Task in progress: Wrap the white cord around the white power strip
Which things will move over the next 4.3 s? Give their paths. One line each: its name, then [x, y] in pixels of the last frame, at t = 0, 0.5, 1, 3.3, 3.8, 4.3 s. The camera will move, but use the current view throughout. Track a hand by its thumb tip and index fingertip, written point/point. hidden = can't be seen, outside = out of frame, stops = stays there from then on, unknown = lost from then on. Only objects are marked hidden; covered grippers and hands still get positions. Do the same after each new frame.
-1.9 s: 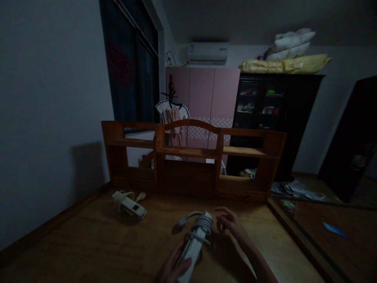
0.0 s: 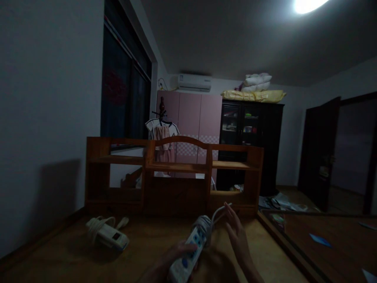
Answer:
white power strip with blue sockets and cord: [191, 250] [183, 237] [187, 241] [191, 247] [191, 238] [198, 259]
left hand: [197, 243]/[199, 250] [184, 229]/[190, 236] [188, 230]/[197, 238] [191, 238]/[199, 246] [192, 244]/[196, 239] [199, 262]/[207, 251]
right hand: [227, 224]/[227, 205] [223, 224]/[230, 205] [202, 241]/[198, 232] [225, 220]/[222, 211] [212, 229]/[205, 229] [220, 221]/[214, 219]

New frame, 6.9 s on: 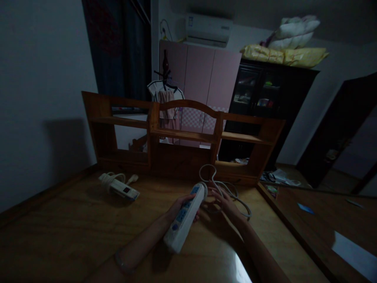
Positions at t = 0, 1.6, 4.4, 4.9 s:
white power strip with blue sockets and cord: [186, 218] [179, 203] outside outside
left hand: [193, 195]/[199, 204] [179, 184]/[186, 188] unknown
right hand: [216, 192]/[212, 185] [235, 184]/[230, 185] [207, 200]/[202, 196] [222, 204]/[212, 193]

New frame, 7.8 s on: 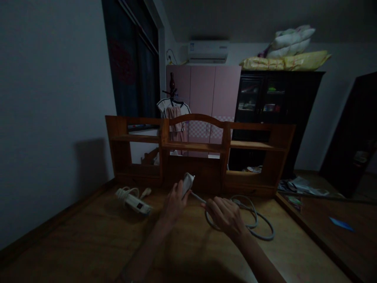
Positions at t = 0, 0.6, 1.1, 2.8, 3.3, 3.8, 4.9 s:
white power strip with blue sockets and cord: [183, 189] [189, 198] [199, 219] [189, 219] [197, 232] [194, 224] [194, 204]
left hand: [189, 191]/[183, 181] [196, 200]/[196, 189] [206, 227]/[214, 213] [195, 194]/[204, 203] [203, 204]/[214, 214] unknown
right hand: [207, 206]/[208, 205] [220, 199]/[220, 198] [218, 195]/[220, 196] [207, 207]/[204, 191] [217, 192]/[212, 191] [213, 204]/[207, 204] [209, 202]/[210, 207]

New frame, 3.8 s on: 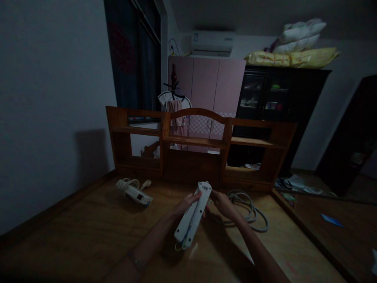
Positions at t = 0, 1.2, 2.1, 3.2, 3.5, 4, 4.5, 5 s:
white power strip with blue sockets and cord: [193, 215] [194, 196] [196, 214] [187, 197] [189, 203] [202, 216] [203, 224] [199, 220]
right hand: [212, 197]/[206, 197] [209, 195]/[210, 200] [207, 193]/[204, 189] [204, 198]/[210, 200] [206, 203]/[211, 200] [212, 209]/[212, 202] [214, 193]/[214, 198] [218, 184]/[211, 193]

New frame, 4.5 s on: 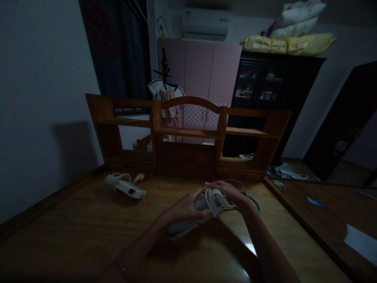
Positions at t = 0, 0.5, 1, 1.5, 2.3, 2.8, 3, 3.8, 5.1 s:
white power strip with blue sockets and cord: [197, 214] [193, 211] [193, 212] [192, 214] [191, 207] [191, 204] [191, 205] [193, 204] [184, 183]
left hand: [210, 214]/[211, 193] [206, 201]/[208, 187] [208, 203]/[207, 191] [209, 200]/[210, 189] [198, 186]/[203, 187] [198, 184]/[198, 178] [199, 185]/[200, 178] [201, 188]/[204, 191] unknown
right hand: [209, 183]/[208, 189] [212, 174]/[205, 184] [207, 178]/[207, 184] [207, 178]/[210, 183] [213, 174]/[206, 188] [204, 181]/[202, 172] [204, 182]/[201, 174] [205, 181]/[202, 175] [201, 187]/[207, 189]

